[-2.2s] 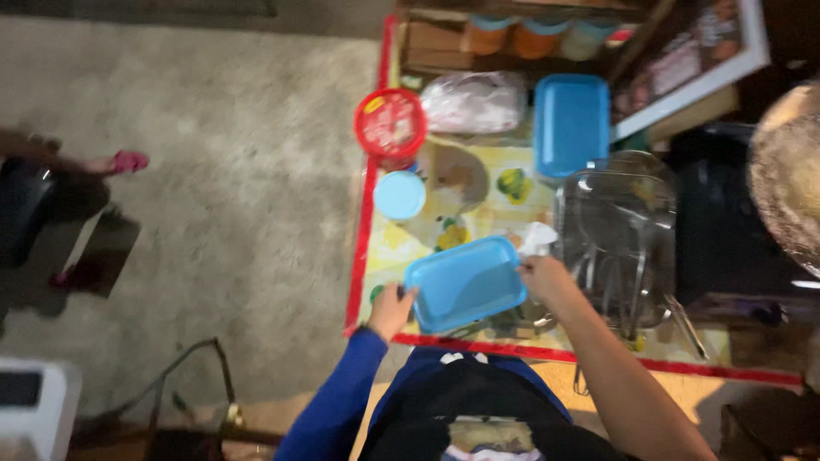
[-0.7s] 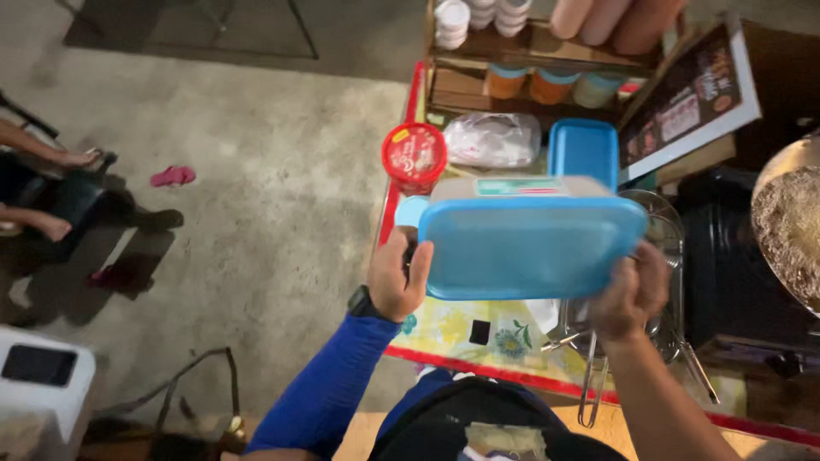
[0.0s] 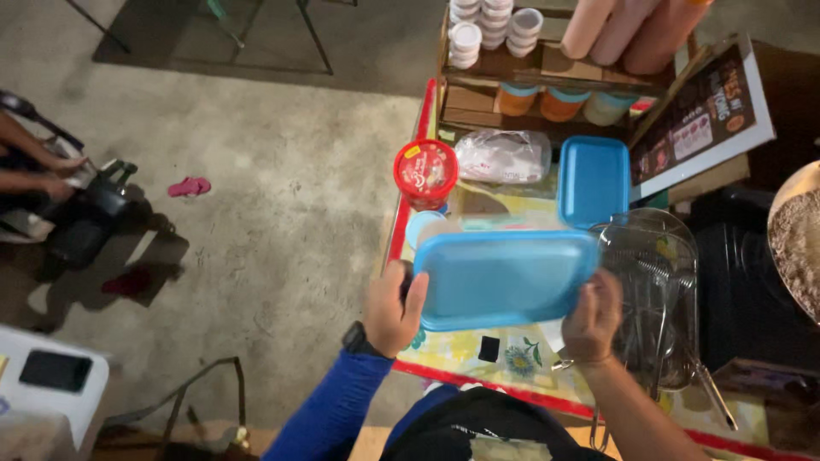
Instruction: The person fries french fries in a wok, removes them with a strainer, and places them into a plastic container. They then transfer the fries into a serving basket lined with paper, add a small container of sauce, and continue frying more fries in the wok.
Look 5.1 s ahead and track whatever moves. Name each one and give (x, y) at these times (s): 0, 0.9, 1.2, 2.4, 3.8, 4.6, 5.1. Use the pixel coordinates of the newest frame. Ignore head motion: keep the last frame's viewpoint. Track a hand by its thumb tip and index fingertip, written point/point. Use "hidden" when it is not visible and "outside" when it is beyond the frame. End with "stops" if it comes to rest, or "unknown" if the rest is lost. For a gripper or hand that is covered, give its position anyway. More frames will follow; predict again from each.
clear rectangular plastic container: (497, 262) (517, 316) (535, 324) (516, 296) (488, 317) (437, 325) (460, 296)
blue rectangular lid: (505, 278) (524, 312) (541, 318) (551, 276) (494, 304) (520, 231) (508, 232)
portion of french fries: hidden hidden hidden hidden hidden (412, 322) (423, 294)
left hand: (423, 290)/(417, 298) (397, 285)/(409, 290) (402, 286)/(415, 289) (411, 289)/(429, 280) (447, 331)/(451, 321) (392, 352)/(392, 350) (403, 325)/(400, 320)
right hand: (588, 297)/(586, 284) (608, 274)/(597, 271) (621, 265)/(607, 262) (607, 254)/(580, 248) (463, 358)/(475, 344) (567, 246)/(562, 242) (550, 294)/(545, 273)

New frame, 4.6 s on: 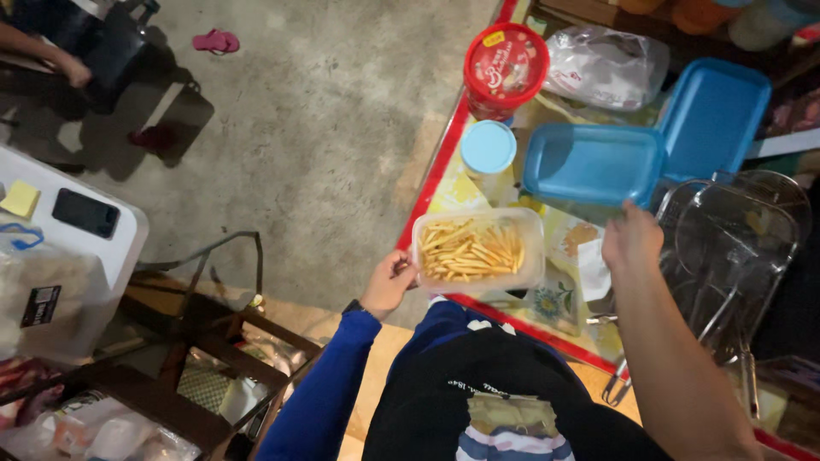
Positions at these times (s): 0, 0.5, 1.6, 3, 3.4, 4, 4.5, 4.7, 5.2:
clear rectangular plastic container: (478, 251) (530, 236) (544, 233) (473, 258) stops
portion of french fries: (470, 250) (518, 226) (538, 226) (444, 267) stops
jar of orange seasoning powder: (488, 158) (488, 158) (488, 158) (475, 159) (468, 192) (490, 231) (494, 233) (494, 232) (504, 236)
round light blue jar lid: (488, 146) (488, 146) (488, 146) (470, 144) (471, 170) (468, 179) (417, 185) stops
left hand: (416, 265)/(416, 263) (438, 242)/(436, 236) (466, 230)/(462, 230) (402, 232)/(408, 234) (438, 189)/(446, 170) (469, 193)/(504, 211) (473, 193)/(505, 199) (475, 190)/(501, 189) (482, 196)/(503, 191)
right hand: (645, 193)/(639, 188) (616, 245)/(614, 219) (621, 238)/(613, 225) (469, 176)/(481, 122) (474, 202)/(494, 143) (521, 227)/(524, 170) (513, 245)/(516, 228) (511, 243)/(516, 234) (526, 252)/(529, 246)

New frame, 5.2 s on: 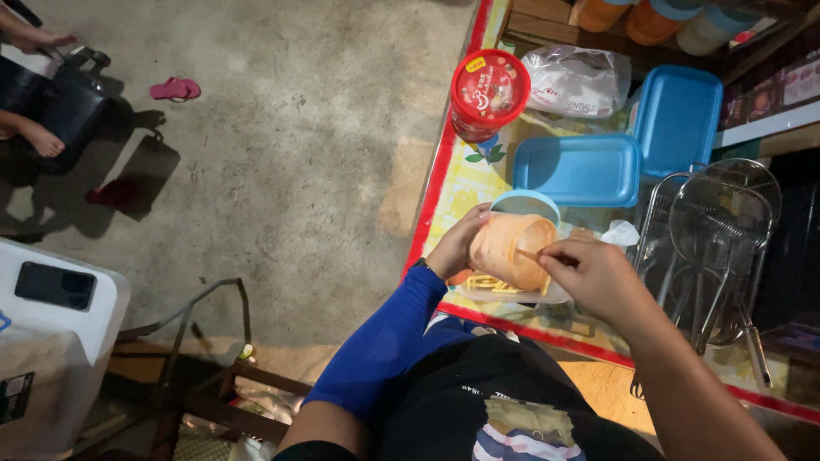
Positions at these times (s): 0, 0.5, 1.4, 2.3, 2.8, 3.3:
jar of orange seasoning powder: (512, 248) (460, 242) (455, 253) (518, 274) (493, 282) (528, 233)
round light blue jar lid: (525, 204) (525, 204) (525, 204) (620, 314) (552, 338) (591, 226)
small plastic spoon: (529, 255) (552, 269) (561, 276) (530, 290) hidden hidden
left hand: (485, 212)/(502, 205) (427, 216)/(447, 215) (421, 228)/(442, 225) (493, 235)/(544, 252) (483, 230)/(516, 243) (491, 204)/(534, 202)
right hand: (543, 262)/(542, 255) (586, 287)/(585, 280) (589, 294)/(590, 289) (559, 328)/(558, 241) (509, 343)/(484, 309) (525, 266)/(520, 211)

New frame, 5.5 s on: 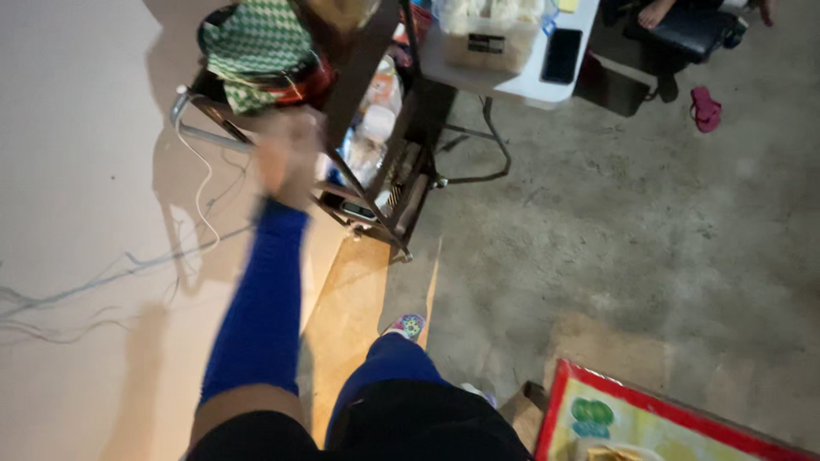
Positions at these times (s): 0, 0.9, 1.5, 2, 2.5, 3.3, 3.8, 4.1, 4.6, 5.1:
clear rectangular plastic container: (618, 452) (618, 452) (618, 452) outside outside outside outside outside outside outside
portion of french fries: (612, 455) (612, 455) (612, 455) outside outside outside outside outside outside outside
black serving basket with green checkered paper: (260, 49) hidden hidden (404, 137) (627, 378) outside outside outside stops

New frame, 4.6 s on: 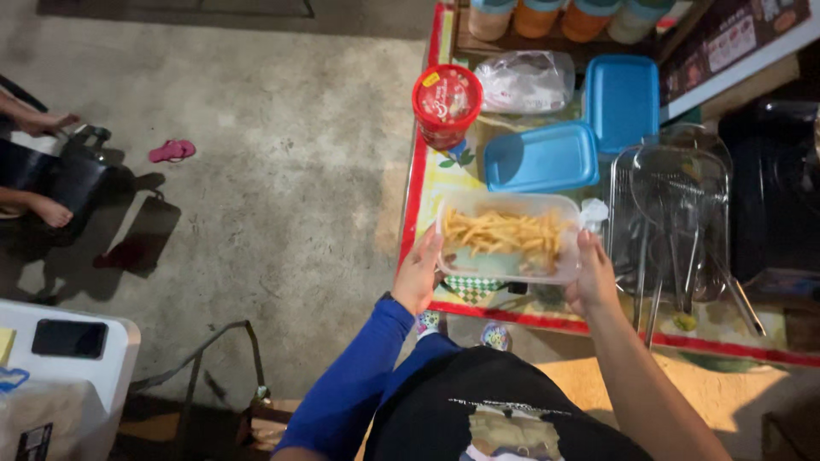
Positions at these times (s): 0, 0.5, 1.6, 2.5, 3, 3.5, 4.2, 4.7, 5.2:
clear rectangular plastic container: (507, 237) (511, 242) (529, 260) (536, 255) (540, 252) (543, 244) (483, 205) (452, 198) (452, 198)
portion of french fries: (504, 236) (503, 240) (510, 250) (478, 264) (488, 269) (484, 269) (484, 273) (485, 271) (468, 292)
black serving basket with green checkered paper: (471, 279) (471, 279) (473, 262) (475, 267) (473, 268) (470, 268) (474, 273) (486, 258) (472, 268)
left hand: (437, 237)/(441, 222) (440, 241)/(444, 225) (455, 271)/(447, 276) (455, 280)/(450, 279) (454, 278)/(451, 279) (442, 277)/(444, 274) (447, 283)/(446, 278) (445, 285)/(444, 270) (426, 308)/(429, 294)
right hand: (587, 231)/(577, 224) (581, 236)/(573, 224) (552, 280)/(580, 246) (538, 292)/(556, 256) (545, 292)/(562, 254) (562, 283)/(582, 246) (532, 201)/(528, 200) (522, 142)/(541, 124) outside

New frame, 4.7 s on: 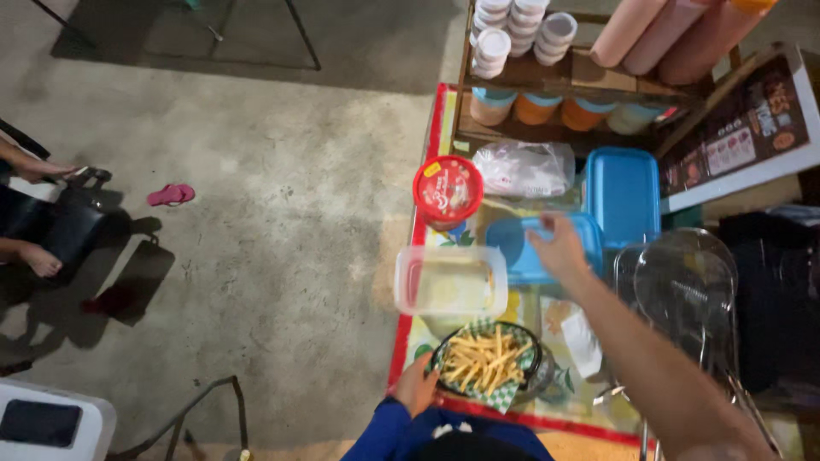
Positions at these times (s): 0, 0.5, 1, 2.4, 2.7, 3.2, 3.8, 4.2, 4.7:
portion of french fries: (484, 359) (465, 382) (474, 377) (533, 386) outside outside (602, 417) (479, 252) (452, 177)
black serving basket with green checkered paper: (486, 362) (468, 383) (478, 377) (541, 392) outside outside (615, 425) (485, 250) (454, 175)
small white lidded sauce cup: (559, 28) (559, 28) (555, 40) (609, 443) outside outside (695, 450) (540, 242) (496, 160)
left hand: (442, 368)/(441, 348) (422, 392)/(426, 375) (426, 395)/(425, 373) (476, 375)/(496, 361) (551, 441)/(571, 437) outside (536, 437)/(545, 414) (431, 277)/(439, 269) (413, 190)/(423, 185)
right hand: (523, 227)/(542, 210) (520, 78)/(527, 50) (552, 88)/(556, 55) outside outside outside outside outside outside

